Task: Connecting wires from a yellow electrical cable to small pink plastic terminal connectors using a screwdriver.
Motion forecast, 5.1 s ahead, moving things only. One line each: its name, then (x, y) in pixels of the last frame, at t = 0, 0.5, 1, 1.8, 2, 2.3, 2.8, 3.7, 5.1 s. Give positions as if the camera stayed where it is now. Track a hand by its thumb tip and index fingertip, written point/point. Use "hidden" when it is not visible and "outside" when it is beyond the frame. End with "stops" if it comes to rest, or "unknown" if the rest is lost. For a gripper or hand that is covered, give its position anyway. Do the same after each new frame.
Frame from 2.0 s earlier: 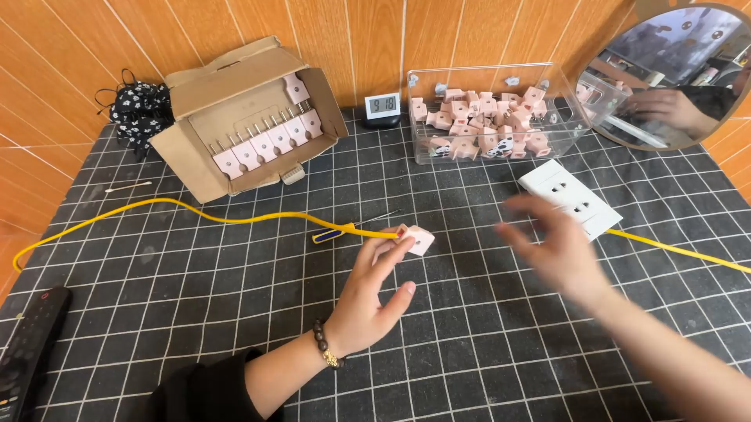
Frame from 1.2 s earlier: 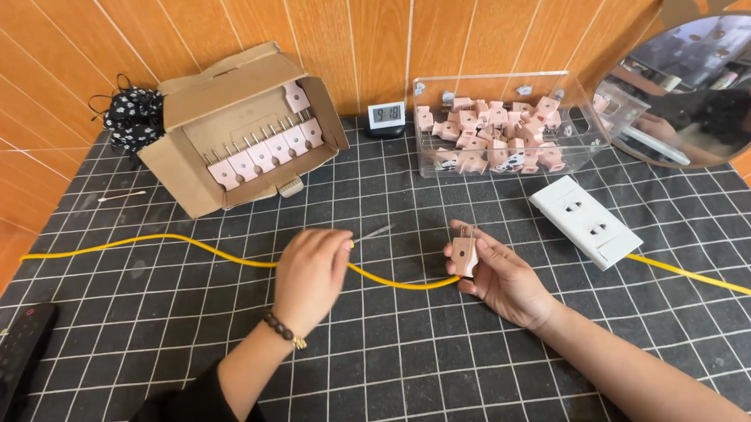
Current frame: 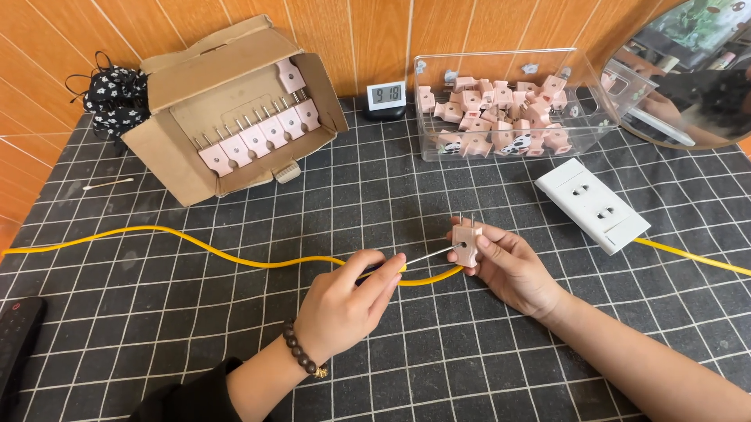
yellow electrical cable: (249, 263) (249, 253) (250, 253) (252, 255) (253, 254) (250, 253) (249, 254) (245, 251) (239, 242)
left hand: (396, 279)/(402, 261) (382, 266)/(393, 257) (375, 256)/(392, 259) (390, 269)/(390, 248) (384, 263)/(394, 250) (386, 269)/(400, 253) (384, 264)/(392, 253) (394, 271)/(393, 239) (386, 263)/(396, 249)
right hand: (477, 239)/(451, 226) (468, 257)/(460, 227) (469, 255)/(458, 224) (465, 258)/(456, 228) (466, 255)/(458, 231) (465, 253)/(457, 230) (463, 258)/(455, 235) (457, 251)/(451, 228) (477, 230)/(454, 216)

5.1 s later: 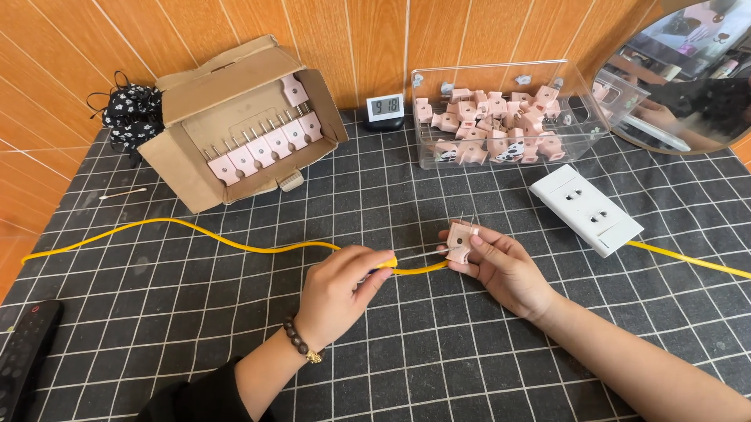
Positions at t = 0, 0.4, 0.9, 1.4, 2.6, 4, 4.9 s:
pink plug base half: (461, 243) (458, 248) (460, 251) (459, 248) (459, 256) (464, 259) (475, 258)
pink plug cover half: (459, 241) (456, 247) (452, 249) (453, 246) (450, 255) (454, 257) (463, 254)
metal plug prong: hidden hidden hidden hidden (453, 229) (460, 231) (485, 235)
metal plug prong: hidden hidden hidden hidden (457, 231) (464, 233) (493, 237)
left hand: (383, 267)/(393, 253) (383, 271)/(397, 261) (384, 276)/(399, 264) (392, 277)/(391, 264) (376, 260)/(383, 262) (376, 250)/(384, 250) (368, 260)/(381, 264)
right hand: (472, 235)/(450, 222) (472, 243)/(446, 224) (466, 250)/(444, 232) (469, 248)/(446, 229) (455, 257)/(449, 232) (454, 257)/(450, 237) (462, 253)/(477, 243)

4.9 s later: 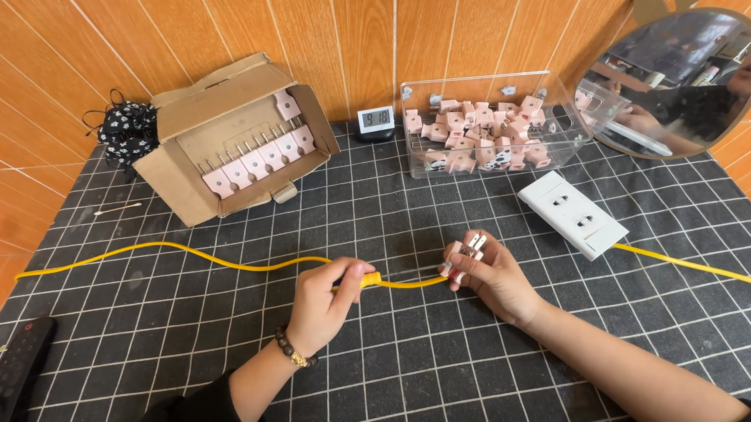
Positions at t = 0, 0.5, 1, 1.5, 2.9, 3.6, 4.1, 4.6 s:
yellow and blue screwdriver: (374, 278) (388, 322) (384, 327) (389, 333) (384, 274) (384, 275) (381, 281) (395, 311)
pink plug base half: (465, 264) (469, 272) (492, 234) hidden (505, 242) stops
pink plug cover half: (453, 260) (453, 266) (472, 246) (488, 228) stops
metal plug prong: (474, 241) (466, 247) (458, 242) (454, 248) (455, 253) stops
metal plug prong: (481, 243) (471, 241) (461, 239) (461, 247) hidden hidden hidden hidden
left hand: (359, 269)/(373, 272) (396, 301)/(395, 295) (396, 304)/(394, 301) (390, 310)/(394, 310) (379, 280)/(391, 261) (373, 275)/(387, 266) (368, 267)/(381, 269) (383, 306)/(387, 297)
right hand: (452, 260)/(467, 250) (449, 264)/(440, 268) (477, 230)/(471, 223) (455, 263)/(455, 234) (459, 259)/(450, 249) (458, 261)/(453, 256) (456, 263)/(449, 257) (463, 259)/(455, 251)

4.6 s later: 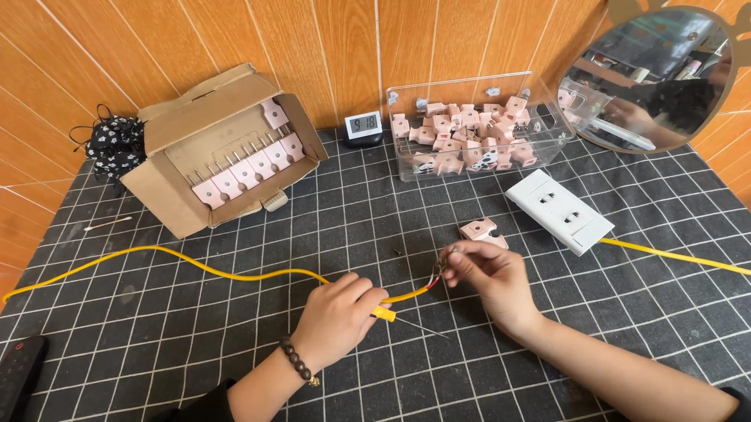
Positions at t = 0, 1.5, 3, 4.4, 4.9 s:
yellow electrical cable: (232, 277) (234, 281) (234, 279) (196, 243) (196, 243)
yellow and blue screwdriver: (388, 315) (374, 279) (383, 312) (374, 343) (364, 334)
pink plug base half: (495, 241) (495, 241) (495, 241) (485, 247) (435, 303)
metal plug prong: (446, 258) (426, 271) stops
metal plug prong: hidden (446, 259) (448, 252) (414, 321) (405, 302)
left hand: (377, 311)/(380, 301) (369, 285)/(380, 274) (388, 314)/(390, 292) (398, 323)/(405, 314) (390, 308)/(398, 297)
right hand: (453, 260)/(445, 253) (450, 257)/(444, 257) (451, 258)/(445, 253) (482, 262)/(486, 240) (441, 286)/(419, 308)

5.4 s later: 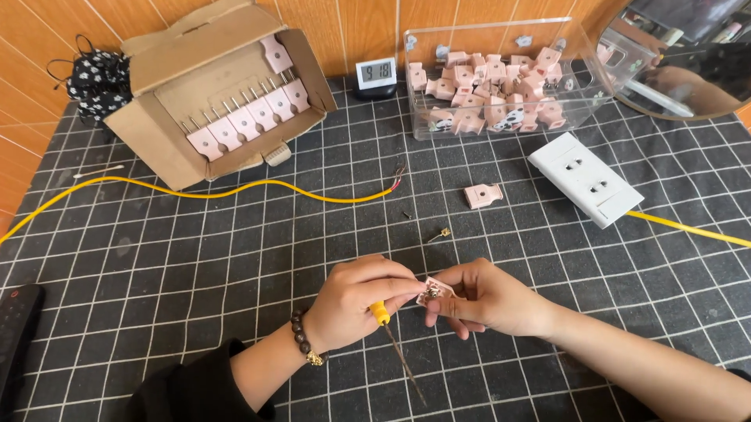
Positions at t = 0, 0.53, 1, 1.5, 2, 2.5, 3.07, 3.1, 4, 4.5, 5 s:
yellow and blue screwdriver: (383, 318) (385, 288) (399, 255) (398, 257) (400, 258) (399, 259) (402, 255) (401, 256) (366, 273) (363, 311) (374, 322)
pink plug base half: (437, 293) (436, 280) (473, 230) (472, 232) (468, 237) (468, 237) (466, 239) (466, 238) (451, 267) (434, 284) (434, 294)
metal plug prong: (440, 234) (440, 234) (440, 234) (440, 234) (440, 234) (440, 234) (440, 234) (440, 234) (418, 270) (416, 276) (419, 281)
metal plug prong: (424, 290) (418, 270) (458, 216) (455, 218) (451, 221) (451, 223) (449, 223) (449, 221) (442, 244) (421, 264) (443, 239)
left hand: (414, 293)/(425, 287) (403, 282)/(402, 266) (395, 267)/(392, 251) (393, 265)/(390, 256) (391, 270)/(402, 264) (396, 269)/(396, 258) (398, 269)/(403, 259) (400, 270)/(403, 258) (404, 271)/(412, 263) (401, 275)/(415, 268) (405, 291)/(421, 290)
right hand: (429, 305)/(423, 317) (426, 288)/(423, 291) (461, 233)/(455, 230) (460, 236)/(456, 224) (456, 241)/(453, 243) (455, 239)/(468, 254) (453, 240)/(460, 252) (453, 240)/(459, 251) (443, 256)/(413, 264) (427, 272)/(421, 299) (426, 291)/(430, 313)

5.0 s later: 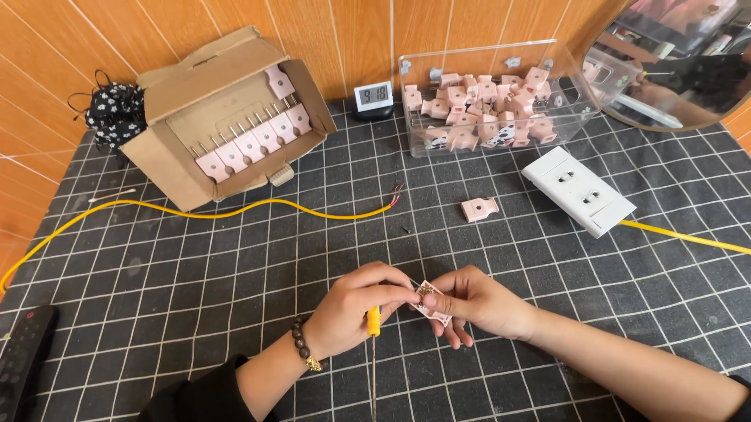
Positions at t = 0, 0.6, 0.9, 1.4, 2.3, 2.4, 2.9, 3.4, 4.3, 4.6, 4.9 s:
yellow and blue screwdriver: (374, 332) (362, 254) (392, 259) (393, 264) (393, 260) (391, 261) (388, 259) (360, 234) (356, 239) stops
pink plug base half: (432, 302) (462, 245) (463, 240) (460, 243) (456, 246) (456, 247) (456, 245) (484, 206) (458, 249) (451, 256) (434, 276)
pink plug cover half: (479, 209) (479, 209) (479, 209) (479, 209) (479, 209) (479, 209) (479, 209) (479, 209) (416, 300) (412, 282) (416, 278)
metal plug prong: (419, 292) (450, 227) (453, 222) (450, 226) (444, 229) (444, 229) (443, 228) (466, 196) (448, 233) (444, 240) hidden
metal plug prong: (440, 250) (463, 222) (465, 220) (462, 223) (451, 228) (451, 228) (451, 226) (476, 194) (460, 230) (455, 238) (430, 252)
left hand: (404, 301)/(419, 299) (369, 268)/(380, 234) (390, 276)/(392, 255) (389, 277)/(389, 260) (385, 275)/(397, 271) (391, 275)/(390, 250) (382, 270)/(382, 244) (360, 240)/(364, 230) (419, 331)/(423, 301) (416, 308)/(416, 289) (416, 301)/(416, 274)
right hand: (425, 301)/(430, 322) (458, 243)/(441, 248) (459, 236)/(450, 252) (455, 242)/(445, 246) (451, 248)/(448, 260) (450, 248)/(447, 258) (451, 247)/(448, 257) (481, 210)/(474, 212) (456, 245)/(440, 246) (448, 255)/(437, 256) (441, 271)/(418, 272)

